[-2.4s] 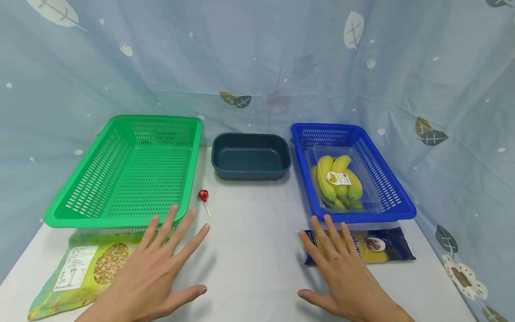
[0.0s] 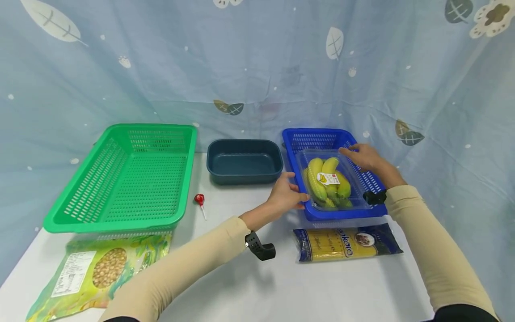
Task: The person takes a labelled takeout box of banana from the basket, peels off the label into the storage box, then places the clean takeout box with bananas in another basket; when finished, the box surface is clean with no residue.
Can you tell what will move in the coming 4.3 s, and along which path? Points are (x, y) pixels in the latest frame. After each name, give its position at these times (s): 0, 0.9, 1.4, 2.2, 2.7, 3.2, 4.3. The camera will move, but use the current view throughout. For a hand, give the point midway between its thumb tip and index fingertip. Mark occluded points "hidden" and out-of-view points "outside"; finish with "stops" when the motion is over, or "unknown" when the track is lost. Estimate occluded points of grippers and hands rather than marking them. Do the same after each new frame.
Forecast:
clear plastic takeout box of bananas: (329, 181) (329, 181) (332, 168) (322, 151) (300, 141) (283, 141) (261, 169)
white label sticker with banana picture: (327, 179) (328, 179) (331, 166) (320, 144) (298, 137) (277, 135) (252, 153)
left hand: (301, 186) (300, 185) (301, 185) (291, 168) (273, 154) (251, 147) (216, 161)
right hand: (346, 149) (339, 159) (353, 146) (356, 125) (338, 127) (336, 126) (304, 160)

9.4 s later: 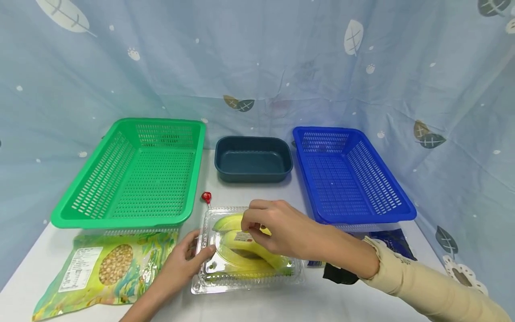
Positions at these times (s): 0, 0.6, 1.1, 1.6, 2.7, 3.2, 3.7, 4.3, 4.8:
white label sticker with banana picture: (243, 235) (280, 232) (294, 207) (288, 179) (271, 161) (269, 163) (266, 164) stops
left hand: (206, 239) (189, 253) (185, 182) (203, 159) (221, 147) (221, 154) (220, 156) (220, 160) (221, 160)
right hand: (245, 236) (284, 231) (295, 201) (290, 170) (270, 152) (266, 157) (263, 157) (260, 153) (264, 149)

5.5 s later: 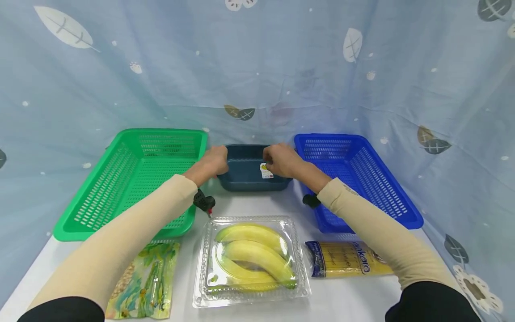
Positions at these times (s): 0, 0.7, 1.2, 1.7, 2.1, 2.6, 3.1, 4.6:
left hand: (223, 166) (221, 170) (231, 159) (223, 179) (212, 209) (208, 241) (206, 243) (211, 226)
right hand: (263, 163) (280, 178) (288, 180) (293, 188) (294, 207) (293, 236) (295, 257) (303, 248)

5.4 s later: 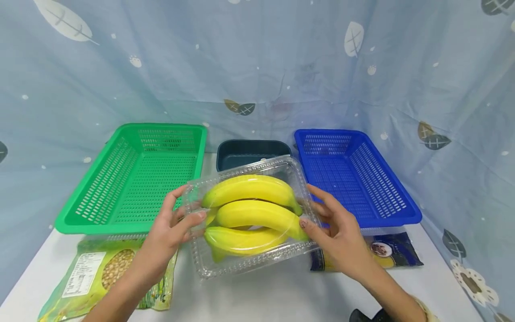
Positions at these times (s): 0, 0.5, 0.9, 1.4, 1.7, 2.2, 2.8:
clear plastic takeout box of bananas: (249, 215) (230, 201) (219, 195) (193, 177) (181, 168) (162, 155) (141, 151)
left hand: (193, 198) (175, 196) (163, 203) (138, 192) (128, 186) (111, 174) (90, 172)
right hand: (303, 205) (282, 175) (265, 157) (244, 144) (231, 134) (210, 117) (185, 112)

